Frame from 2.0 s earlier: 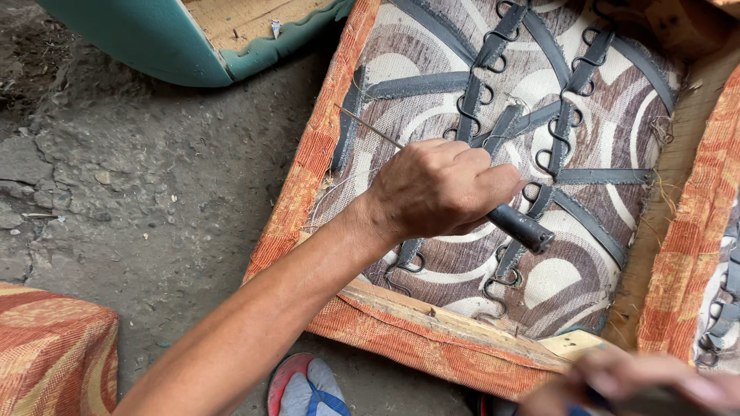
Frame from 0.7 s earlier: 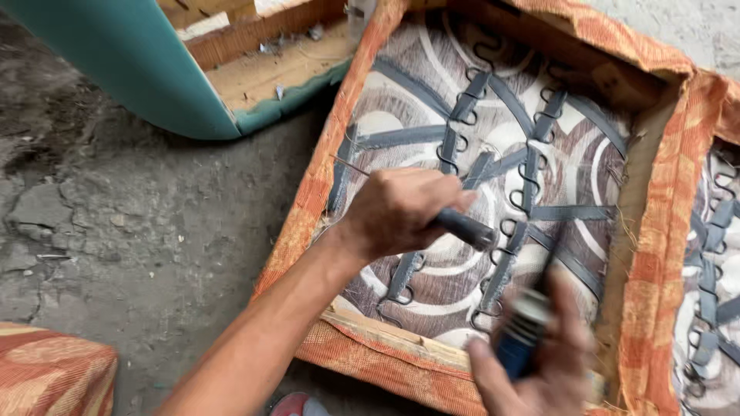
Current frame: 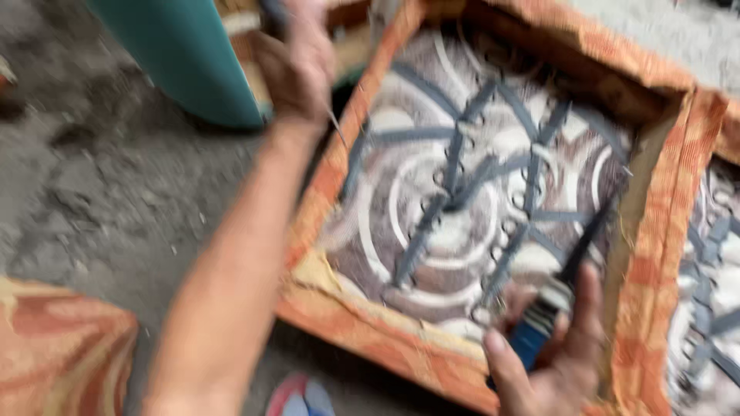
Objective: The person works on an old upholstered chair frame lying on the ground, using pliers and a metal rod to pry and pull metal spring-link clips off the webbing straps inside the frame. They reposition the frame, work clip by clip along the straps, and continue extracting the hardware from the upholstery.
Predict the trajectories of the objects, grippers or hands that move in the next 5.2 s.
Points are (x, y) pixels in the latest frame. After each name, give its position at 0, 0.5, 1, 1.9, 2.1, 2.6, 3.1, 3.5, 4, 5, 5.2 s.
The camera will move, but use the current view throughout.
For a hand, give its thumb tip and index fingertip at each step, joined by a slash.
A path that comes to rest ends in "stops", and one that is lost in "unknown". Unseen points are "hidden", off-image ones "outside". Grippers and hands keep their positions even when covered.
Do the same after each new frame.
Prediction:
metal prying rod with dark handle: (295, 52) (259, 75) (276, 78) (441, 200) (444, 195) (440, 196) (434, 198) (236, 98) (271, 139) (346, 156) (365, 189)
blue-handled long-nose pliers: (553, 298) (545, 300) (546, 296) (537, 318) (555, 320) (606, 369) (625, 324) (555, 272) (509, 279) (494, 286) (515, 267)
left hand: (305, 12)/(324, 57) (268, 13)/(296, 65) (309, 56)/(303, 103) (497, 209)/(467, 211) (497, 199)/(469, 201) (488, 196)/(463, 198) (475, 197)/(448, 202) outside/(245, 67) (295, 99)/(289, 140) (391, 124)/(372, 151) (400, 155)/(371, 172)
right hand: (488, 331)/(588, 271) (487, 337)/(589, 277) (485, 334)/(581, 279) (471, 356)/(568, 314) (497, 354)/(590, 315) (502, 311)/(574, 280) (479, 315)/(563, 267) (488, 301)/(595, 248) (458, 319)/(537, 268) (444, 322)/(519, 270) (444, 300)/(551, 246)

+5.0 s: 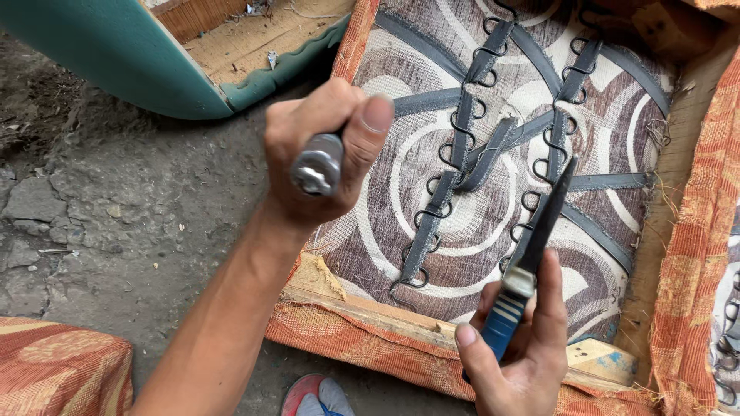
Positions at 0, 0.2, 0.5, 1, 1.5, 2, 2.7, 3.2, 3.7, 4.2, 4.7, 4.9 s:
metal prying rod with dark handle: (321, 156) (353, 191) (309, 159) (222, 34) (237, 69) (226, 125) (232, 122) (428, 193) (430, 194) (458, 158) (449, 162) (445, 159)
blue-handled long-nose pliers: (519, 282) (551, 275) (406, 291) (502, 245) (535, 246) (512, 252) (496, 258) (577, 318) (551, 313) (656, 336) (698, 338) (550, 255)
left hand: (374, 109)/(356, 142) (393, 144)/(359, 166) (368, 114)/(351, 138) outside/(271, 2) (222, 8)/(243, 61) (270, 54)/(272, 115) (277, 68)/(287, 119) (491, 193)/(452, 199) (492, 200)/(454, 201) (507, 144)/(478, 159) (487, 144)/(461, 160) (499, 142)/(466, 159)
right hand: (463, 327)/(549, 261) (463, 318)/(598, 247) (359, 315)/(331, 217) (460, 305)/(520, 219) (483, 297)/(560, 217) (471, 301)/(538, 233) (458, 303)/(522, 240) (489, 333)/(616, 295) (474, 349)/(587, 312) (553, 321)/(619, 298) (559, 300)/(668, 265) (510, 293)/(628, 242)

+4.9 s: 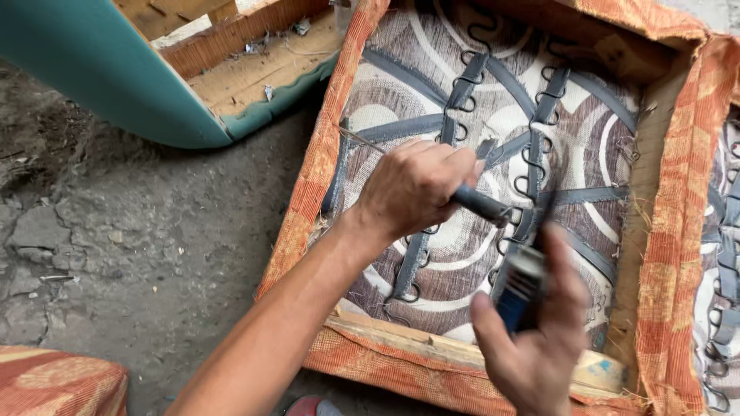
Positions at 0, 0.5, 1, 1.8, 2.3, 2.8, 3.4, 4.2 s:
metal prying rod with dark handle: (428, 179) (234, 110) (275, 138) (301, 127) (257, 119) (343, 145) (302, 174) (199, 150)
blue-handled long-nose pliers: (526, 263) (576, 271) (535, 284) (527, 286) (525, 292) (527, 295) (321, 212) (458, 300)
left hand: (476, 162)/(447, 178) (230, 72)/(242, 109) (316, 102)/(310, 138) (365, 148)/(314, 94) (287, 83)/(256, 82) (384, 116)/(359, 145) (348, 141)/(319, 171) (199, 114)/(201, 150)
right hand: (493, 302)/(592, 248) (504, 305)/(623, 253) (477, 323)/(570, 269) (472, 327)/(557, 268) (471, 332)/(555, 273) (473, 337)/(556, 278) (330, 297)/(291, 243) (419, 342)/(485, 281)

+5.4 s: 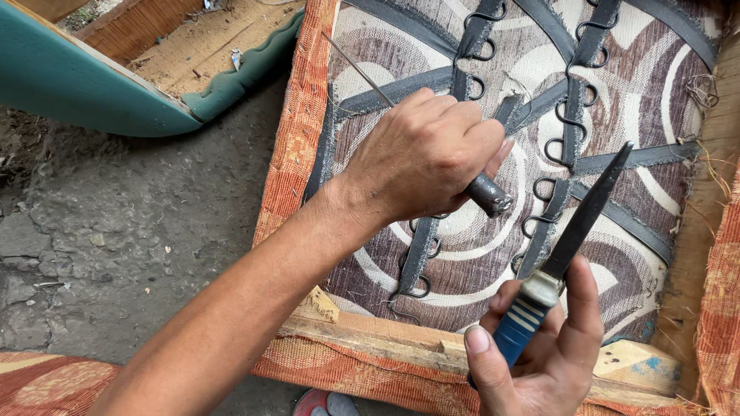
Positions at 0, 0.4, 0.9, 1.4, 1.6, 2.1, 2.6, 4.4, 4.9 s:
metal prying rod with dark handle: (425, 133) (441, 109) (458, 88) (457, 91) (430, 77) (380, 103) outside outside outside
blue-handled long-nose pliers: (540, 289) (686, 319) outside (567, 151) (532, 151) (645, 193) (560, 227) (413, 328) (431, 323)
left hand: (499, 152)/(473, 154) (516, 108)/(491, 123) (516, 71)/(502, 96) (502, 86)/(499, 86) (488, 94)/(471, 84) (419, 20)/(390, 57) outside outside/(217, 28) (244, 5)/(255, 57)
right hand: (477, 332)/(581, 273) (563, 321)/(620, 294) (608, 223)/(633, 218) (548, 234)/(674, 181) (476, 211)/(601, 104) (553, 245)/(709, 157) (495, 275)/(593, 192) (416, 380)/(415, 306) (444, 382)/(437, 299)

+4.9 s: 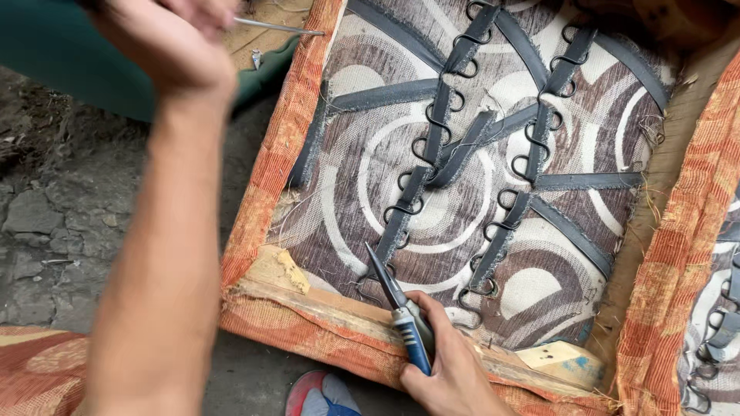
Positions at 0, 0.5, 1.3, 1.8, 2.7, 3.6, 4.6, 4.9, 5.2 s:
metal prying rod with dark handle: (191, 14) outside (263, 76) (451, 85) (454, 66) (480, 20) outside outside outside
blue-handled long-nose pliers: (405, 317) (408, 313) (454, 259) (556, 231) (567, 229) (670, 184) (558, 158) (558, 193) (542, 201)
left hand: (254, 25)/(259, 68) outside (303, 23)/(303, 52) (514, 88)/(494, 88) (522, 66)/(509, 57) (520, 8)/(502, 14) outside outside outside
right hand: (413, 369)/(412, 295) (406, 358)/(416, 286) (433, 314)/(463, 235) (481, 259)/(591, 201) (493, 250)/(608, 200) (565, 125)/outside (504, 194)/(597, 127) (507, 216)/(598, 145) (495, 239)/(584, 168)

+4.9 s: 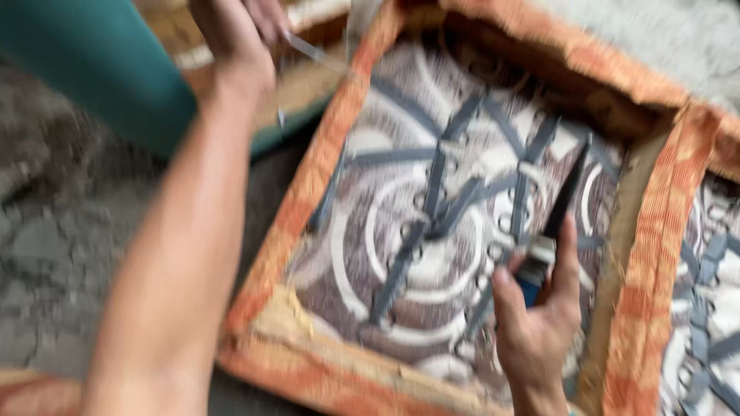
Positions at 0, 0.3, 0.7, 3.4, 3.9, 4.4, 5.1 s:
metal prying rod with dark handle: (260, 23) (307, 43) (438, 129) (401, 35) hidden hidden hidden
blue-handled long-nose pliers: (541, 251) (528, 258) (569, 269) (569, 257) (538, 250) (565, 147) (529, 45)
left hand: outside/(262, 16) (346, 21)/(348, 61) (470, 134)/(458, 143) (438, 42)/(434, 54) unknown
right hand: (498, 269)/(570, 213) (489, 289)/(560, 231) (509, 310)/(600, 263) (521, 287)/(596, 240) (498, 280)/(562, 236) (530, 204)/(613, 130) (489, 60)/outside

